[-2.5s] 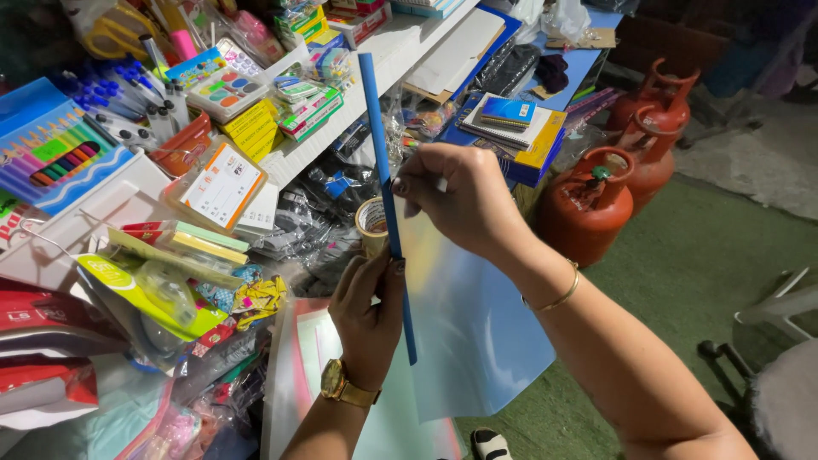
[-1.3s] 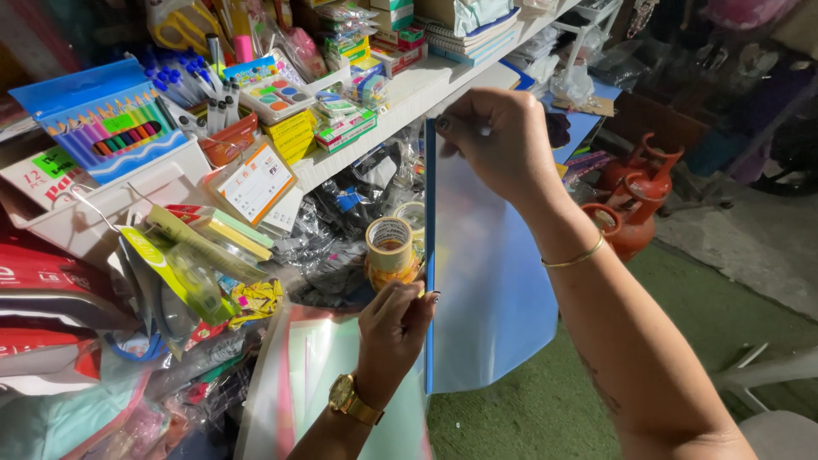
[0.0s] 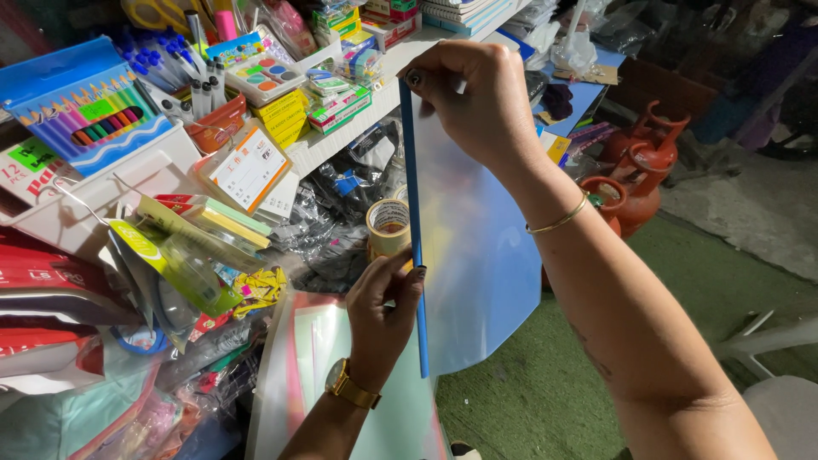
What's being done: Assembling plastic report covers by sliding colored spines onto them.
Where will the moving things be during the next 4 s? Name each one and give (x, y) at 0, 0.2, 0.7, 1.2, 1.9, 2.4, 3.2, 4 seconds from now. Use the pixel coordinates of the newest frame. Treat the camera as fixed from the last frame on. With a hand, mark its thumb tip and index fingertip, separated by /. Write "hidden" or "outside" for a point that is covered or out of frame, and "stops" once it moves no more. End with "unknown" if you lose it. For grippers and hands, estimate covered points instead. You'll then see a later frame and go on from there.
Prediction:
blue slide-on spine: (414, 227) (402, 240) (405, 255) (397, 256) (443, 309) (446, 304) (412, 299) (385, 326)
translucent blue report cover: (476, 243) (472, 248) (432, 262) (430, 261) (497, 321) (493, 326) (473, 308) (410, 334)
left hand: (420, 272)/(413, 259) (408, 254)/(407, 252) (404, 250)/(404, 248) (394, 256)/(398, 252) (424, 340)/(431, 321) (432, 335)/(437, 315) (410, 309)/(417, 305) (381, 305)/(391, 315)
right hand: (413, 76)/(409, 77) (439, 104)/(453, 47) (465, 363)/(448, 369) (454, 364)/(447, 374) (523, 202)/(533, 169) (512, 183)/(507, 165) (486, 197)/(499, 152) (429, 438)/(418, 420)

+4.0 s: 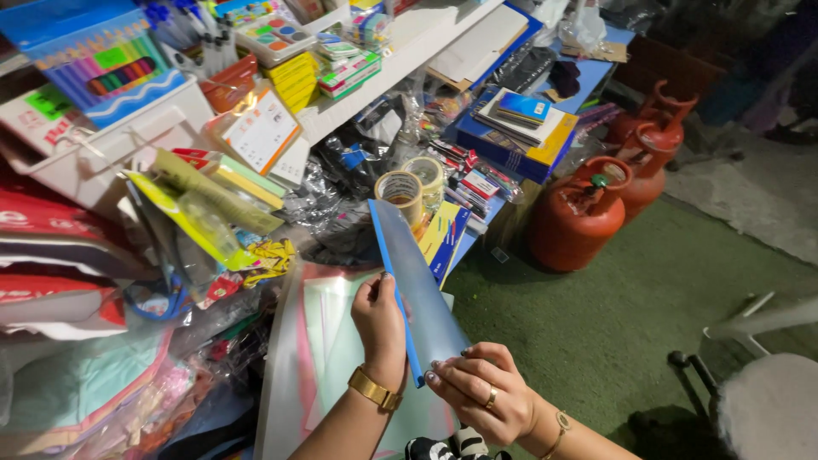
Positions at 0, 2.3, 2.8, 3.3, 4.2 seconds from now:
blue slide-on spine: (396, 291) hidden hidden hidden outside
translucent blue report cover: (424, 294) outside stops
translucent green report cover: (373, 364) (373, 364) (390, 351) (403, 344) (404, 353)
translucent pink report cover: (304, 351) (304, 351) (304, 351) (304, 351) (321, 367)
right hand: (445, 391)/(435, 373) (422, 379)/(412, 365) (445, 361)/(454, 347) (452, 365)/(456, 356) (459, 368)/(456, 366)

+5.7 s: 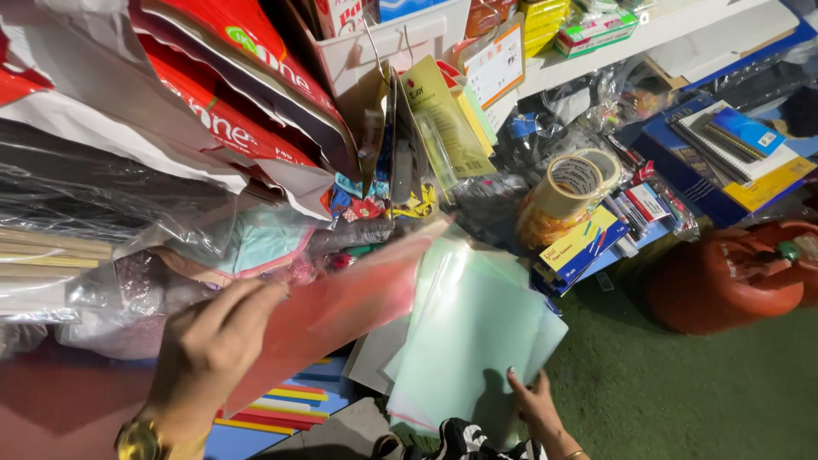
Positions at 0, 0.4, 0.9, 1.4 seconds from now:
translucent green report cover: (468, 342) (430, 287) stops
translucent pink report cover: (326, 313) (477, 363) (486, 322) (472, 322)
left hand: (255, 294)/(265, 281) (424, 357)/(421, 342) (248, 351)/(235, 349) (307, 419)/(277, 411)
right hand: (511, 373)/(536, 368) (466, 377)/(496, 316) (524, 343)/(519, 337) (511, 338)/(508, 332)

